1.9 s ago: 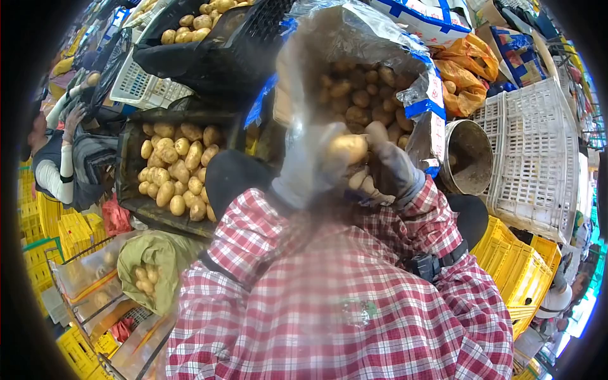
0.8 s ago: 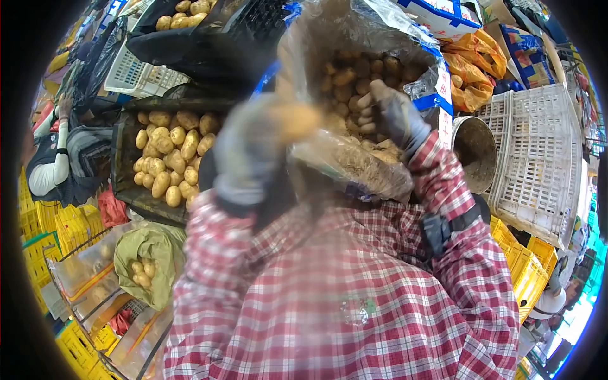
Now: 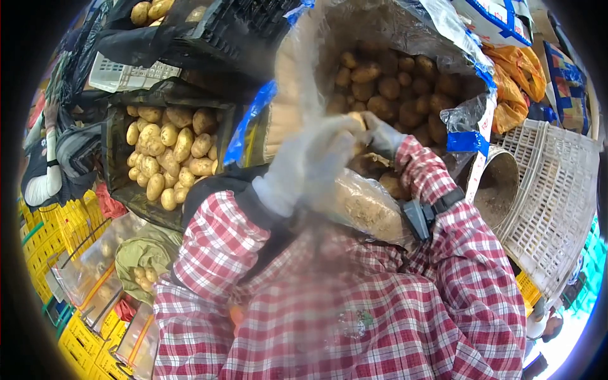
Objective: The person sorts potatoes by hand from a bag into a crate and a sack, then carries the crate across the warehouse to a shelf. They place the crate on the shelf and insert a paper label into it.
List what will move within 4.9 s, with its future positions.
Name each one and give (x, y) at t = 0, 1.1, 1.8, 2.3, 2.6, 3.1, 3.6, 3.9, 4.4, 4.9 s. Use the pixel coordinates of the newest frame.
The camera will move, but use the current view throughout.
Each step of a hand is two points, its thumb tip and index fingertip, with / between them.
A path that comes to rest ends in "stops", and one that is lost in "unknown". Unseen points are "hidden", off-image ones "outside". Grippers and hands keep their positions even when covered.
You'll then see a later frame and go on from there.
smooth oval potato: (354, 123) (370, 206) (200, 174) hidden hidden hidden hidden hidden hidden hidden
large pale potato: hidden hidden hidden hidden (361, 114) (407, 140) (389, 162) (388, 154) (159, 143) (198, 167)
left hand: (345, 145)/(352, 124) (361, 168)/(359, 191) (169, 200)/(168, 152) (363, 202)/(386, 178) (333, 121)/(341, 105) (405, 206)/(420, 164) (383, 243)/(400, 207) (354, 194)/(366, 160) (125, 175)/(124, 155) (362, 154)/(369, 135)
right hand: (350, 136)/(347, 122) (364, 235)/(397, 179) (398, 112)/(393, 115) (355, 139)/(346, 115) (355, 125)/(358, 103) (405, 210)/(412, 148) (403, 214)/(398, 178) (419, 243)/(413, 180) (400, 124)/(401, 113) (350, 147)/(346, 138)

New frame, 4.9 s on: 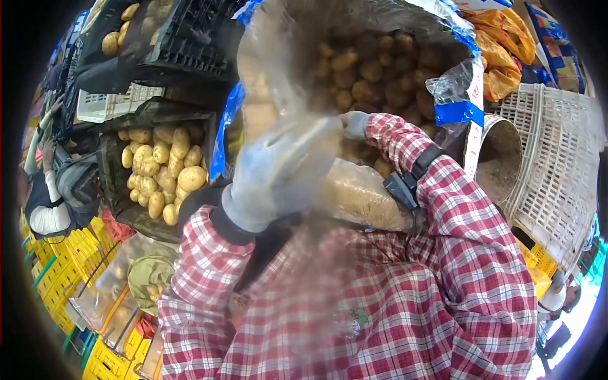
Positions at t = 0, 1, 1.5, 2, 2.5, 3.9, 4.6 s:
dirty brown potato: hidden (374, 104) (530, 89) (497, 71) stops
yellow potato: hidden hidden hidden hidden hidden (313, 127) (389, 224)
left hand: (320, 148)/(326, 125) (281, 106)/(280, 91) (275, 109)/(268, 91) (286, 98)/(285, 86) (282, 107)/(281, 93) (319, 140)/(310, 86) (348, 170)/(354, 143)
right hand: (337, 137)/(333, 127) (382, 137)/(375, 73) (536, 94)/(545, 86) (489, 77)/(498, 70) (329, 125)/(331, 113) (321, 146)/(296, 106) (389, 252)/(402, 188)

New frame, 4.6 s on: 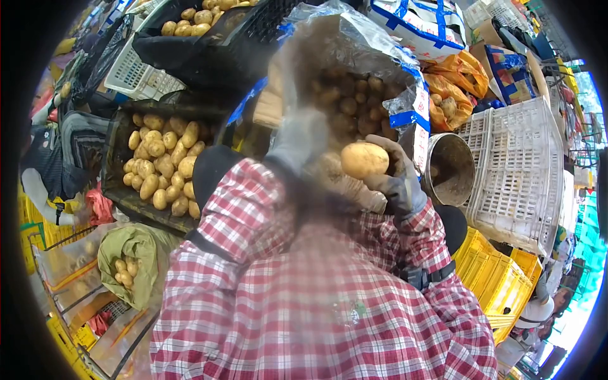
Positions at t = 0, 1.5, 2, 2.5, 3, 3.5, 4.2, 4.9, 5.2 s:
long oval potato: hidden hidden (325, 91) (343, 134) (339, 137) (163, 99) hidden hidden hidden
speckled potato: hidden hidden hidden hidden hidden hidden (312, 121) (347, 120) (340, 136)
left hand: (336, 139)/(340, 124) (326, 145)/(334, 130) (317, 92)/(315, 94) (331, 117)/(336, 118) (327, 129)/(331, 117) (148, 114)/(190, 82) (329, 108)/(335, 110) (340, 116)/(345, 103) (343, 144)/(338, 121)
right hand: (367, 179)/(371, 138) (346, 97)/(346, 87) (327, 102)/(329, 83) (341, 128)/(345, 113) (343, 158)/(355, 119) (361, 97)/(359, 92) (312, 122)/(312, 111) (355, 141)/(356, 111) (341, 151)/(344, 118)

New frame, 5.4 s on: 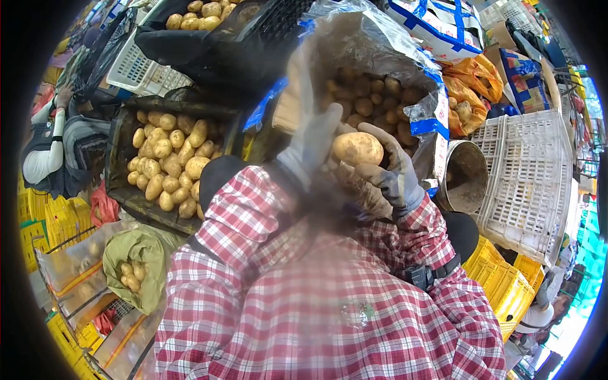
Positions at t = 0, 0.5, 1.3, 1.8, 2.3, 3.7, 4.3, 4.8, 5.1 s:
golden oval potato: hidden hidden hidden hidden hidden (336, 132) (338, 147) (334, 201) (215, 258)
small potatoes: hidden hidden hidden hidden hidden hidden (343, 124) (353, 163) (198, 224)
blemished oval potato: hidden hidden hidden hidden hidden hidden (358, 73) (409, 118) (371, 160)
left hand: (347, 125)/(352, 131) (346, 112)/(355, 135) (366, 141)/(359, 127) (338, 132)/(339, 107) (350, 144)/(353, 135) (348, 107)/(367, 119) (348, 109)/(359, 113) (346, 138)/(385, 149) (195, 240)/(195, 201)
right hand: (363, 168)/(364, 126) (350, 162)/(362, 121) (361, 166)/(365, 123) (348, 113)/(349, 103) (327, 135)/(331, 131) (321, 103)/(328, 104) (371, 64)/(351, 65) (433, 125)/(407, 97) (381, 142)/(363, 141)

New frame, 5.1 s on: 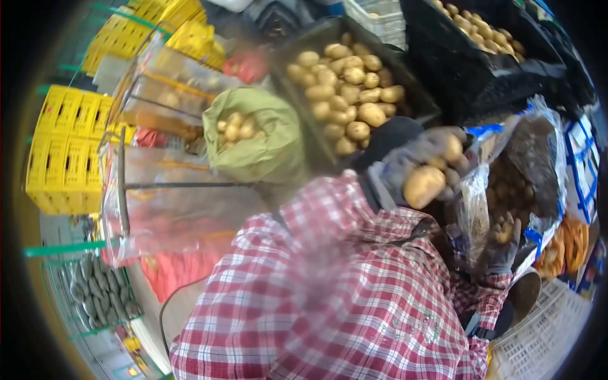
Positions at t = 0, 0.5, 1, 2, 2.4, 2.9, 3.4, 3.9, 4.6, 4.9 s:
golden oval potato: (424, 186) (236, 135) (280, 120) (445, 184) (487, 207) (456, 154) hidden hidden hidden hidden
blemished oval potato: (503, 229) (508, 233) (512, 227) (516, 210) (519, 221) (514, 186) (513, 190) (505, 175) (496, 206) (511, 185)
left hand: (441, 159)/(453, 137) (237, 123)/(234, 112) (254, 101)/(292, 95) (521, 194)/(514, 194) (504, 177)/(502, 205) (452, 120)/(456, 133) (255, 128)/(250, 118) (508, 190)/(515, 168) (498, 208)/(503, 202) (517, 191)/(516, 193)
right hand: (519, 223)/(509, 213) (524, 227)/(515, 218) (511, 229)/(528, 210) (510, 220)/(523, 200) (546, 220)/(527, 193) (522, 187)/(518, 167) (516, 188)/(511, 170) (530, 183)/(499, 178) (526, 191)/(514, 186) (535, 199)/(531, 186)

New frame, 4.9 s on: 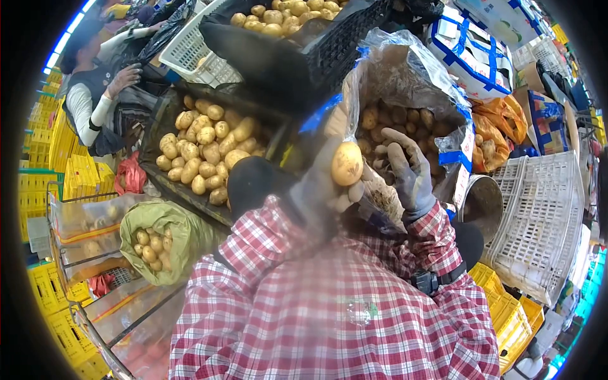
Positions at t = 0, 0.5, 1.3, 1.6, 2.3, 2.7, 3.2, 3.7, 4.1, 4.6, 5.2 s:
yellow potato: hidden hidden (376, 120) (401, 146) (400, 147) hidden hidden hidden hidden hidden hidden
left hand: (357, 164)/(359, 165) (331, 12)/(362, 16) (370, 115)/(374, 122) (397, 124)/(406, 138) (374, 176)/(378, 170) (379, 151)/(383, 134) (375, 153)/(378, 135) (372, 168)/(378, 135) (128, 222)/(125, 215) (199, 102)/(191, 89) (263, 13)/(256, 18)
right hand: (394, 147)/(387, 134) (430, 142)/(426, 135) (370, 128)/(374, 115) (398, 147)/(397, 127) (404, 149)/(398, 123) (402, 101)/(407, 96) (406, 135)/(406, 132) (395, 156)/(382, 152) (397, 174)/(394, 175) (395, 154)/(394, 145) outside

